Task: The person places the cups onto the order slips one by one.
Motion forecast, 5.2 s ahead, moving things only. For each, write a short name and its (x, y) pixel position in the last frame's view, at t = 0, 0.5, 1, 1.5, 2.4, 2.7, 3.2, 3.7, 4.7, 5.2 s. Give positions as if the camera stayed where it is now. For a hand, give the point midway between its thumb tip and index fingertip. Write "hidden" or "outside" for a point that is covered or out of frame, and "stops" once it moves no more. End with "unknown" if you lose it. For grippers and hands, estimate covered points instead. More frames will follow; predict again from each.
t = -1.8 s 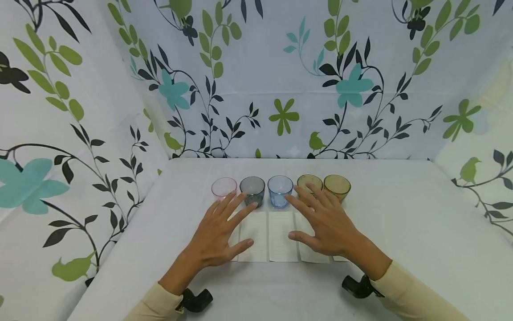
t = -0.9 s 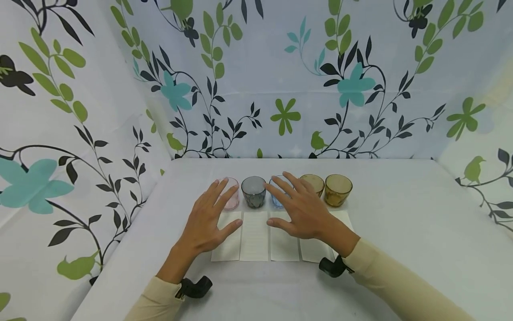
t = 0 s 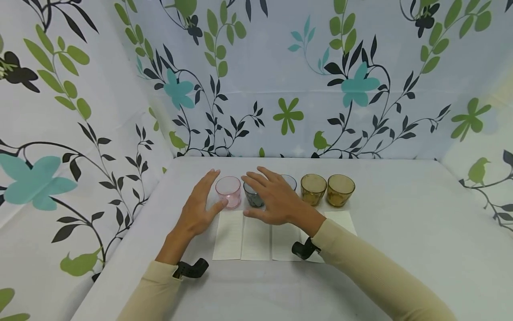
pink glass cup: (229, 192) (229, 192) (229, 192) (229, 192) (229, 192) (229, 191) (228, 189) (226, 194) (223, 219) (225, 219)
left hand: (219, 186) (214, 181) (209, 176) (207, 173) (213, 174) (209, 175) (209, 175) (207, 179) (208, 194) (210, 197)
right hand: (239, 194) (233, 189) (226, 186) (225, 186) (224, 186) (224, 187) (223, 185) (221, 190) (220, 209) (222, 212)

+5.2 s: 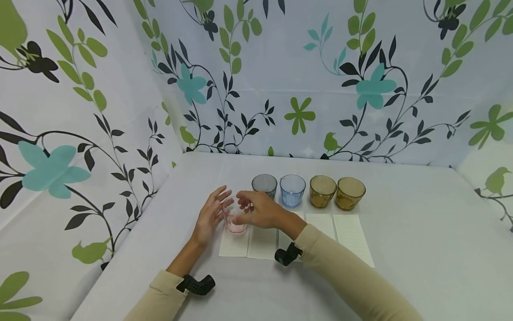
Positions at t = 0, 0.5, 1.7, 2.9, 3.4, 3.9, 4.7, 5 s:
left hand: (219, 194) (218, 193) (227, 204) (234, 211) stops
right hand: (230, 209) (231, 210) (233, 213) (253, 186) (255, 179) (258, 182) stops

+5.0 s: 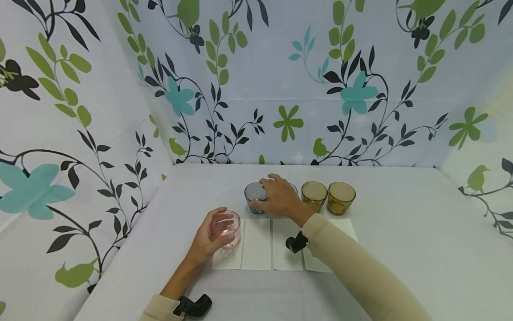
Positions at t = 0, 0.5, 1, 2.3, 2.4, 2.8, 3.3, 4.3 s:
gray glass cup: (256, 197) (256, 194) (255, 195) (257, 206) (257, 208) (257, 217) (257, 224) (256, 229)
right hand: (252, 192) (251, 188) (249, 189) (250, 202) (250, 205) (251, 213) (250, 218) (249, 225)

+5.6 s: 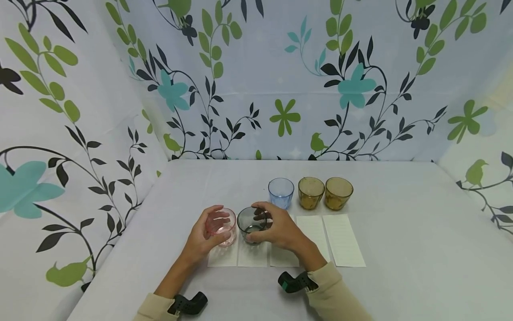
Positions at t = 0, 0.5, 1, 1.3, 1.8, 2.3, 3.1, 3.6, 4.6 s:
right hand: (245, 220) (248, 215) (257, 192) (258, 187) (262, 181) (271, 182) (273, 188) (272, 188) (271, 183)

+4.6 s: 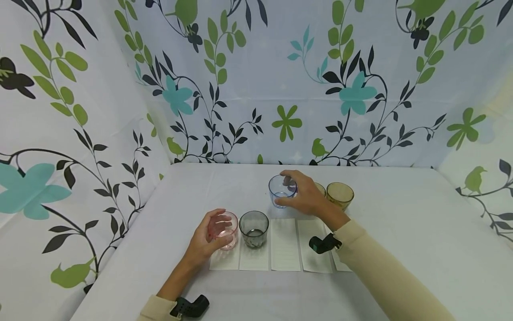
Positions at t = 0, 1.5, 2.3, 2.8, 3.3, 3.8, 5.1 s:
blue glass cup: (282, 192) (286, 218) (287, 227) stops
right hand: (273, 187) (278, 214) (278, 224) (277, 224) (277, 220) (277, 217) (297, 183)

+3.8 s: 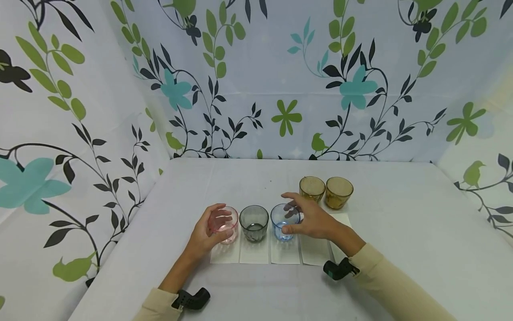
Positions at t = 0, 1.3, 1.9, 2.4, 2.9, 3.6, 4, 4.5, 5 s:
right hand: (277, 212) (297, 179) (302, 179) (305, 183) (306, 185) stops

